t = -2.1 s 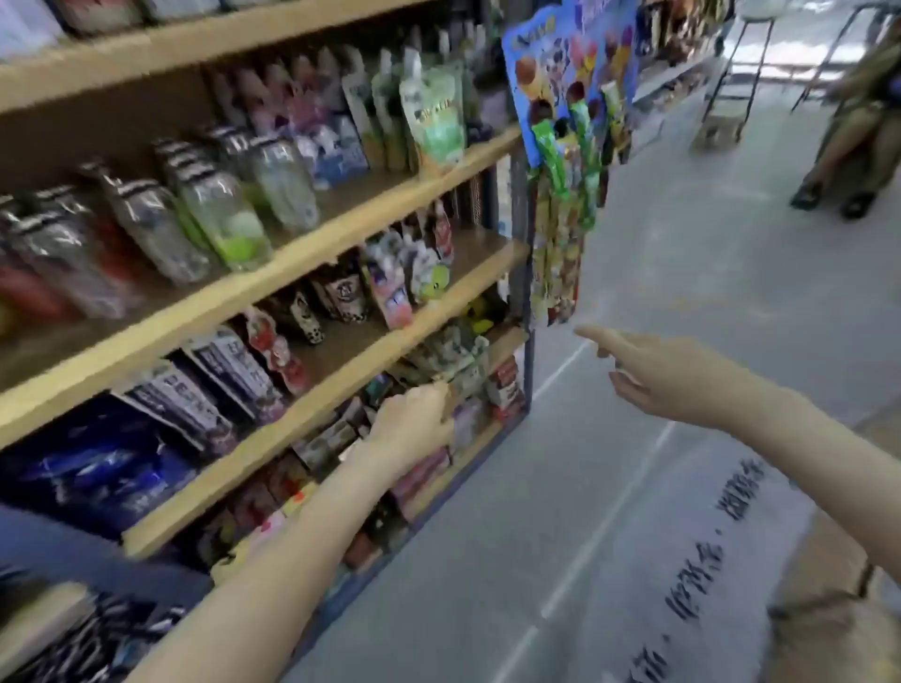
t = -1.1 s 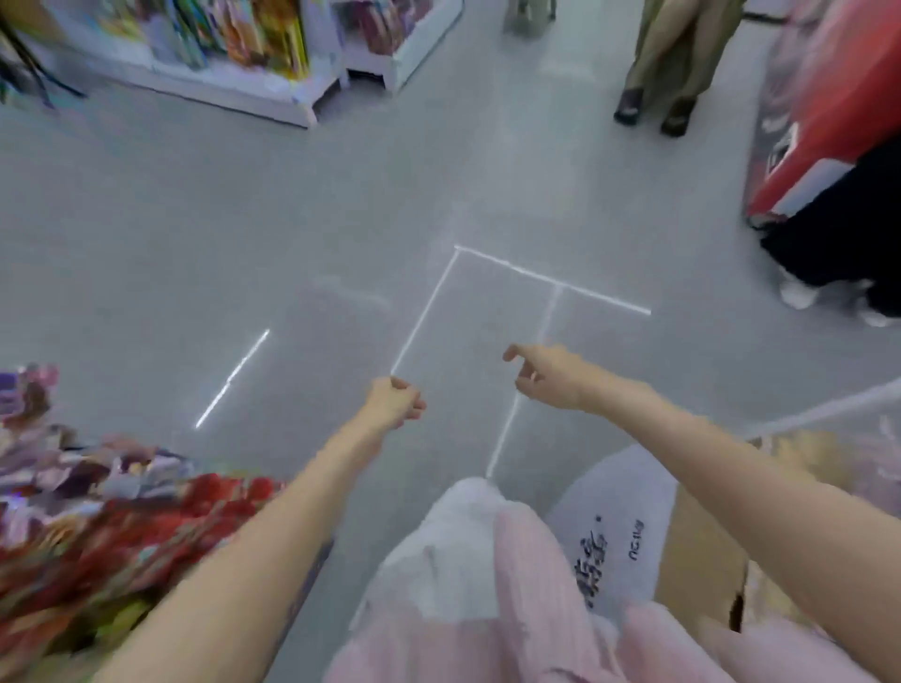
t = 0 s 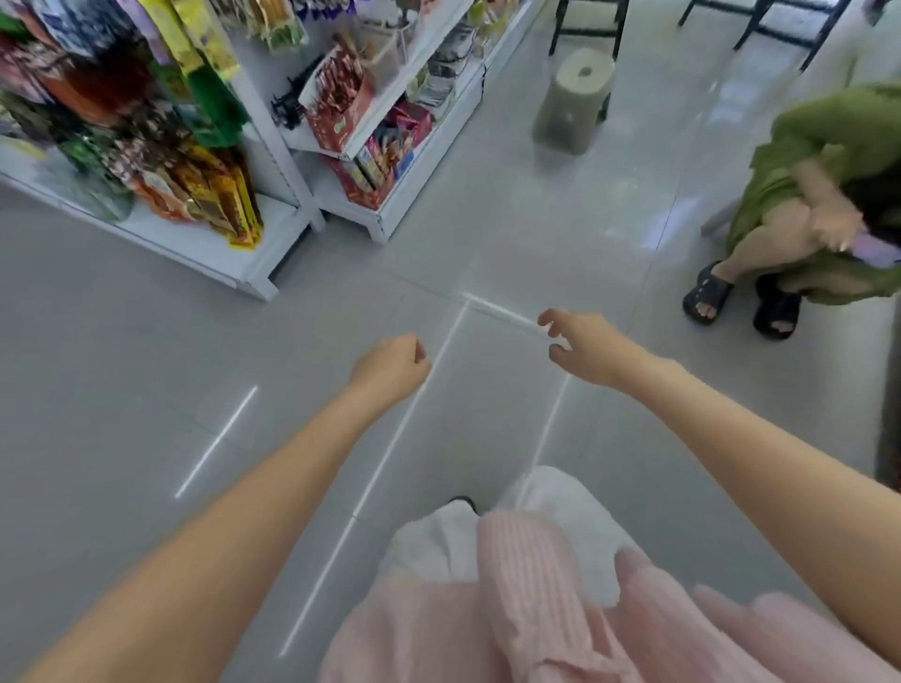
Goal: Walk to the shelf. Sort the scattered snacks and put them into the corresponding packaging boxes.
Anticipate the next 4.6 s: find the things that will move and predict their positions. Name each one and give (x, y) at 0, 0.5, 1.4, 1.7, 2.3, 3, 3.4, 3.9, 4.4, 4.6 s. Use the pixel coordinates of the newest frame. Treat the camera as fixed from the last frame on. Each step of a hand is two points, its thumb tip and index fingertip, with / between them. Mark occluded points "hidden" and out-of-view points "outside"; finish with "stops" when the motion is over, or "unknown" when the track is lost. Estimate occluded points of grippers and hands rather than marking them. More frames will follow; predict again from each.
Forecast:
bunch of orange-and-cream snack bars: hidden hidden hidden hidden outside outside outside (428, 4) outside outside
left hand: (419, 355)/(420, 353) (484, 72)/(483, 80) outside outside outside outside (442, 6)/outside (433, 5)/(424, 4) outside outside
right hand: (554, 342)/(541, 317) (583, 50)/(575, 45) outside outside outside outside outside outside outside outside

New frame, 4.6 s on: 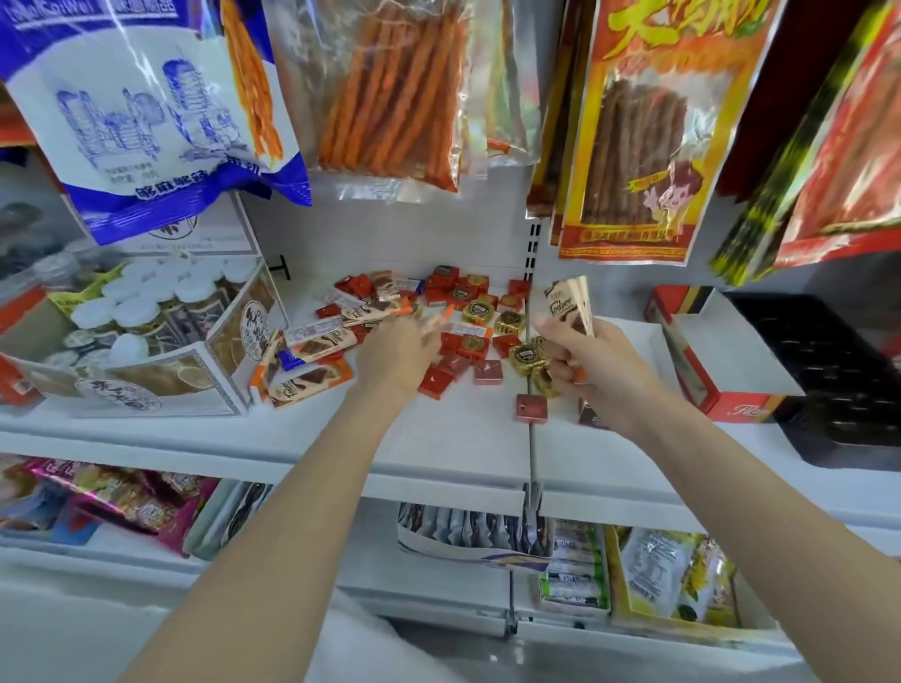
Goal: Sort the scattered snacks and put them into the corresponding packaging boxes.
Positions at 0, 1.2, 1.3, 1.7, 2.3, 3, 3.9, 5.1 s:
bunch of orange-and-cream snack bars: (570, 313) (505, 324) (511, 328) (520, 349) (701, 340) (861, 332) (834, 381) (851, 383)
handful of orange-and-white snack bars: (310, 366) (360, 376) (369, 385) (362, 390) (503, 321) (784, 331) (797, 349) (824, 392)
left hand: (433, 322)/(415, 336) (351, 390)/(360, 355) (366, 399)/(378, 355) (362, 410)/(341, 364) (508, 331)/(490, 323) (769, 355)/(745, 330) (757, 360)/(754, 314) (792, 408)/(774, 359)
right hand: (532, 320)/(543, 335) (481, 321)/(482, 318) (484, 323)/(484, 318) (492, 338)/(490, 320) (673, 326)/(669, 326) (840, 353)/(865, 324) (852, 354)/(862, 331) (842, 412)/(820, 374)

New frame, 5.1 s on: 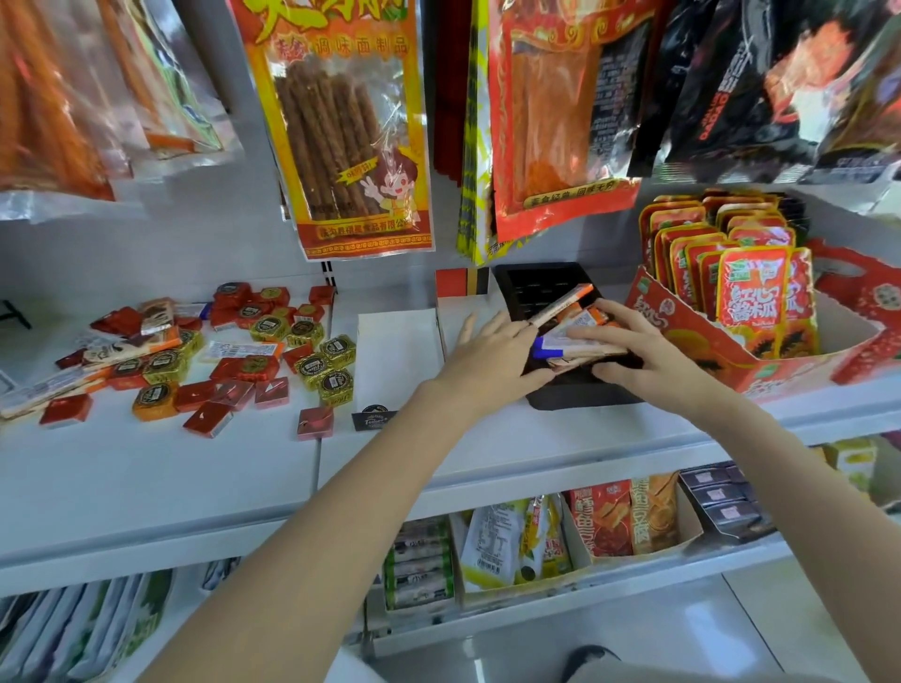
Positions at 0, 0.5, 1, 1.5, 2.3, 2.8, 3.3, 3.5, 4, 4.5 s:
bunch of orange-and-cream snack bars: (584, 335) (570, 335) (577, 315) (588, 320) (605, 329) stops
handful of orange-and-white snack bars: (570, 346) (566, 365) (563, 329) (554, 328) (552, 340) stops
handful of gold square chocolates: (328, 369) (328, 369) (328, 369) (328, 369) (340, 396) (328, 378) (333, 354) (328, 361) (319, 374) (378, 317)
left hand: (551, 366)/(539, 324) (544, 366)/(539, 332) (541, 347)/(530, 326) (479, 348)/(487, 317) (251, 417)/(257, 362) (271, 422)/(283, 381) (246, 389)/(245, 336) (246, 380)/(243, 336) (251, 380)/(252, 338) (259, 358)/(248, 322)
right hand: (590, 361)/(565, 331) (591, 333)/(588, 329) (575, 344)/(583, 315) (549, 325)/(553, 314) (321, 424)/(311, 396) (312, 394)/(282, 355) (318, 368)/(303, 333) (318, 376)/(300, 334) (311, 388)/(303, 366) (354, 307)/(369, 294)

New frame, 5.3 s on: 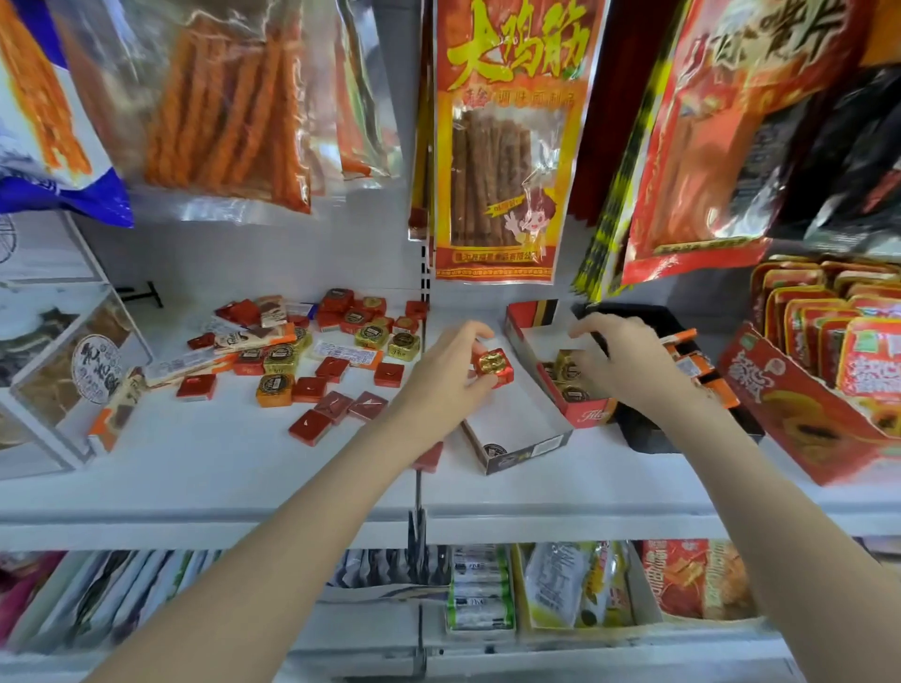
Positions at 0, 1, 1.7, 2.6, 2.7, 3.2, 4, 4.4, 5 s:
shallow white display box with dark front: (510, 411) (510, 411) (510, 411) (461, 386) (464, 385) (463, 397) (426, 403) stops
handful of gold square chocolates: (389, 338) (389, 338) (374, 345) (561, 367) (555, 359) (569, 382) (569, 382) (569, 382) hidden
handful of dark red square chocolates: hidden hidden hidden (306, 417) (306, 417) (306, 417) (306, 417) (307, 412) (316, 397)
handful of pinkish-red square chocolates: hidden hidden hidden hidden hidden hidden (373, 401) (378, 418) (470, 374)
left hand: (497, 373)/(496, 329) (419, 387)/(420, 350) (341, 406)/(354, 388) (434, 403)/(461, 376) (446, 407)/(471, 392) (435, 412)/(450, 398) (323, 441)/(327, 372) (317, 422)/(324, 394) (324, 404)/(321, 387)
right hand: (571, 348)/(568, 327) (513, 341)/(512, 340) (384, 349)/(346, 337) (596, 384)/(553, 338) (595, 373)/(556, 339) (565, 375)/(554, 372) (372, 402)/(335, 372) (366, 436)/(346, 412) (451, 394)/(441, 364)

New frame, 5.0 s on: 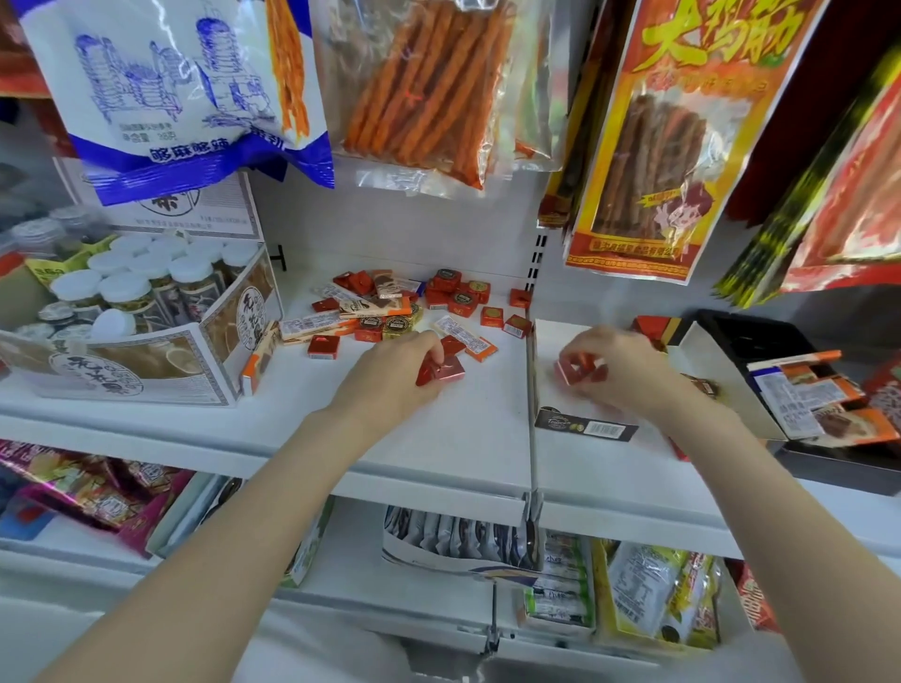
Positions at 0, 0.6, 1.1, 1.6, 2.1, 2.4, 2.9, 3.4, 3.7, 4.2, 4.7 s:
handful of dark red square chocolates: (441, 369) (588, 391) (569, 399) (569, 399) (569, 399) (569, 399) (569, 399) (569, 399) (569, 399) (569, 399) hidden
handful of pinkish-red square chocolates: (579, 368) (645, 406) (592, 406) (592, 409) (592, 411) (592, 411) (592, 411) (592, 411) (592, 411) (592, 411) hidden
handful of red square chocolates: hidden (511, 321) (511, 321) (490, 316) (496, 345) (534, 321) (506, 328) (597, 334) (634, 353) (603, 367) hidden
handful of red square chocolates: hidden (441, 354) (440, 349) (439, 345) (450, 373) (451, 369) (449, 372) (454, 365) (566, 365) (582, 378) (582, 378)
left hand: (446, 376)/(444, 360) (581, 387)/(583, 368) (481, 369)/(481, 333) (424, 364)/(458, 321) (455, 378)/(464, 360) (458, 374)/(464, 357) (461, 373)/(464, 358) (465, 367)/(469, 351) (576, 365)/(579, 346) (514, 358)/(525, 317) (403, 359)/(394, 311)
right hand: (567, 384)/(556, 353) (632, 410)/(609, 399) (582, 380)/(562, 366) (507, 327)/(475, 296) (491, 358)/(482, 336) (520, 339)/(513, 329) (497, 337)/(502, 314) (580, 340)/(595, 314) (619, 364)/(619, 332) (631, 388)/(616, 380) (469, 335)/(457, 297)

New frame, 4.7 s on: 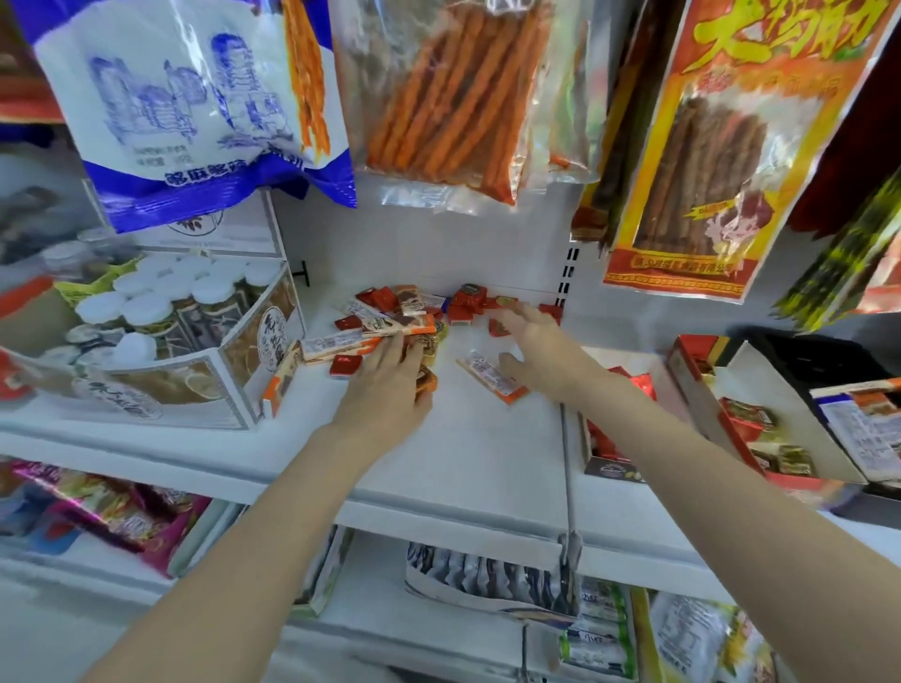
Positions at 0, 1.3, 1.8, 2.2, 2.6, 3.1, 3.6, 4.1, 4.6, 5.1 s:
handful of gold square chocolates: hidden (452, 378) (604, 374) (763, 391) (760, 387) (787, 445) (787, 445) hidden hidden hidden
handful of orange and red square chocolates: (424, 380) (420, 381) (453, 375) (644, 377) (693, 376) (776, 395) (750, 391) stops
handful of red square chocolates: hidden hidden hidden hidden (491, 303) (491, 303) (491, 303) (491, 303) (469, 305) (503, 330)
orange-and-cream snack bar: hidden hidden hidden (407, 353) (407, 353) (407, 353) (407, 353) (407, 353) (420, 346) (430, 371)
left hand: (430, 381)/(422, 330) (424, 401)/(439, 351) (471, 393)/(467, 340) (665, 405)/(659, 341) (719, 395)/(718, 332) (802, 413)/(791, 334) (758, 406)/(742, 346) (531, 368)/(533, 339) (428, 372)/(430, 327) (438, 383)/(447, 346)
right hand: (501, 356)/(488, 314) (443, 404)/(436, 362) (576, 384)/(581, 346) (744, 393)/(770, 363) (787, 399)/(760, 373) (827, 427)/(790, 410) (802, 435)/(739, 373) (607, 350)/(574, 306) (486, 321)/(457, 282) (496, 350)/(481, 321)

